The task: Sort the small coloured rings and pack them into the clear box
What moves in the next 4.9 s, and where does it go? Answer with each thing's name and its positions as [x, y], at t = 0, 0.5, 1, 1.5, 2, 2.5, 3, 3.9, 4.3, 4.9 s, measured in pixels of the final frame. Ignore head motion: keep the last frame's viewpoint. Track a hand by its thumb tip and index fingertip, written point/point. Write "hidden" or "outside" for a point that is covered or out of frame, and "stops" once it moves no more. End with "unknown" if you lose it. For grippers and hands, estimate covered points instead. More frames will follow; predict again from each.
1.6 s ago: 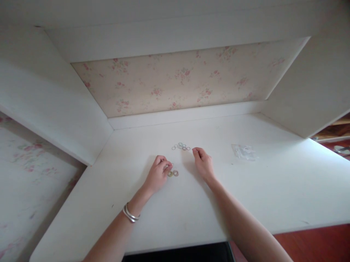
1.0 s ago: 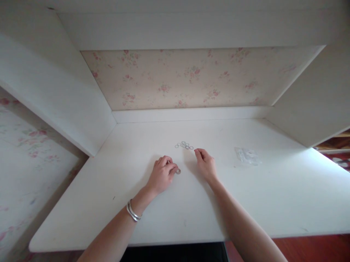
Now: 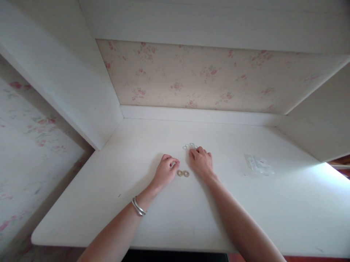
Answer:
rose gold ring: [192, 150] [194, 153] [198, 154] [186, 174] [186, 174] [186, 174] [186, 174] [186, 174] [186, 174] hidden
silver ring: hidden hidden [198, 156] [191, 161] [191, 161] [196, 166] [195, 174] stops
silver ring: [185, 147] [185, 147] [185, 147] [185, 147] [185, 147] [185, 147] [185, 147] [185, 147] [185, 147] [193, 168]
left hand: [178, 163]/[180, 163] [177, 163]/[179, 163] [175, 161]/[178, 162] [175, 161]/[177, 161] [176, 162]/[178, 161] [176, 161]/[178, 161] [175, 161]/[177, 161] [182, 158]/[183, 158] [187, 150]/[186, 149] [195, 167]/[196, 170]
right hand: [191, 153]/[190, 152] [194, 155]/[192, 156] [199, 154]/[197, 156] [190, 174]/[187, 175] [194, 170]/[191, 169] [196, 167]/[195, 168] [197, 175]/[194, 174] [206, 165]/[202, 165] stops

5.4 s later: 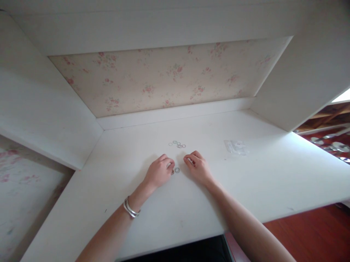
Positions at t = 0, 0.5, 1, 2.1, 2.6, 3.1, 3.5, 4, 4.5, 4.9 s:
silver ring: [184, 146] [184, 146] [180, 147] [179, 148] [175, 170] [174, 171] hidden hidden hidden hidden
left hand: [172, 164]/[174, 166] [156, 160]/[157, 160] [154, 160]/[156, 161] [154, 161]/[156, 162] stops
right hand: [186, 159]/[183, 159] [186, 156]/[184, 158] [177, 148]/[178, 149] [178, 148]/[178, 151] [177, 168]/[175, 170] [180, 166]/[178, 168] [180, 174]/[175, 172] stops

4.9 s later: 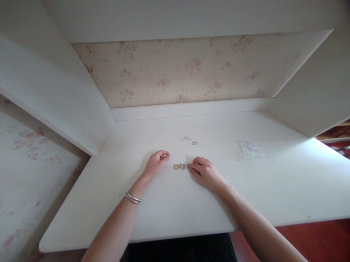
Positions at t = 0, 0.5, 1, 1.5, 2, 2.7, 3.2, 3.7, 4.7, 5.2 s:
silver ring: [189, 140] [189, 140] [190, 140] [186, 151] [190, 166] [189, 166] [189, 166] [189, 166] hidden hidden
silver ring: [194, 143] [194, 143] [194, 143] [194, 143] [194, 143] [194, 143] [196, 144] [198, 147] [189, 166] [188, 166]
silver ring: hidden hidden hidden hidden hidden [195, 143] [195, 145] [197, 148] [190, 154] [190, 154]
left hand: [169, 156]/[170, 156] [171, 154]/[171, 154] [190, 143]/[191, 140] [187, 153]/[187, 154] [190, 165]/[190, 168] [171, 156]/[171, 156] stops
right hand: [191, 169]/[188, 169] [200, 160]/[197, 160] [205, 155]/[201, 156] [203, 155]/[199, 156] [203, 156]/[199, 157] [199, 154]/[196, 151] [195, 144]/[194, 145] [197, 147]/[196, 148] [190, 167]/[188, 168] [197, 159]/[195, 160]

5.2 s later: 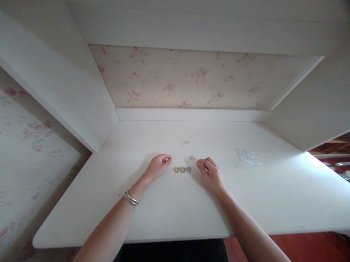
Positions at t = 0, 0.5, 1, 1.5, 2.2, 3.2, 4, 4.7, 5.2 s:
silver ring: [192, 158] [193, 158] [190, 161] [190, 169] stops
pale green ring: [187, 142] [187, 142] [187, 142] [187, 142] [187, 142] [189, 144] [195, 170] stops
pale green ring: hidden hidden hidden hidden [188, 143] [188, 143] [188, 143] [188, 144] [194, 152]
left hand: [172, 159]/[173, 160] [194, 159]/[194, 160] [193, 161]/[192, 162] [192, 168]/[192, 171] [171, 157]/[170, 158] [170, 161]/[170, 162] stops
right hand: [199, 163]/[196, 164] [208, 156]/[204, 158] [208, 156]/[204, 157] [206, 156]/[202, 158] [201, 160]/[198, 161] [190, 144]/[189, 147] [198, 171]/[194, 171] [192, 149]/[189, 145] [195, 153]/[193, 155]

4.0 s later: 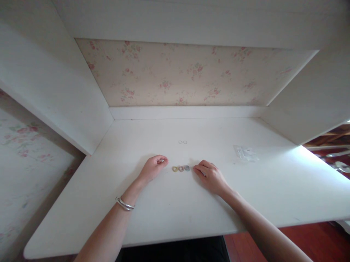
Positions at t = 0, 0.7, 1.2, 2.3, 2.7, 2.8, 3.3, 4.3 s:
pale green ring: [185, 142] [186, 142] [192, 150] [193, 168] [193, 168] [193, 168] [193, 168] hidden
pale green ring: [180, 142] [180, 142] [180, 142] [180, 142] [180, 142] [182, 142] [187, 151] [193, 168]
left hand: [168, 161]/[168, 161] [168, 160]/[168, 161] [168, 161]/[168, 161] [170, 160]/[170, 161] [183, 147]/[183, 145] [184, 144]/[183, 143] [189, 151]/[188, 153] [193, 154]/[192, 156]
right hand: [197, 169]/[193, 170] [190, 147]/[187, 143] [193, 151]/[191, 153] [206, 160]/[202, 161] [210, 159]/[206, 160] [212, 158]/[208, 159] [215, 157]/[210, 157] [216, 157]/[212, 157]

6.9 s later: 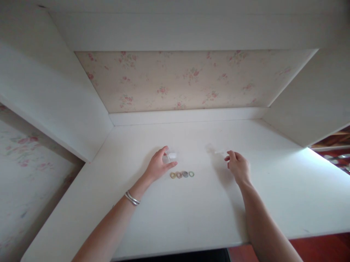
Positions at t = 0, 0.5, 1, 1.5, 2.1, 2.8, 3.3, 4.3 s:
clear compartment box: [170, 157] [177, 157] stops
left hand: [175, 163]/[168, 147] [177, 165]/[172, 151] [177, 166]/[172, 152] [164, 169]/[166, 170] [166, 166]/[175, 157] [169, 168]/[172, 169] [173, 179]/[174, 177] [174, 178]/[175, 177]
right hand: [230, 152]/[225, 157] [231, 158]/[230, 161] [230, 157]/[229, 156] [209, 159]/[208, 159] [208, 158]/[205, 158] [207, 159]/[204, 160] stops

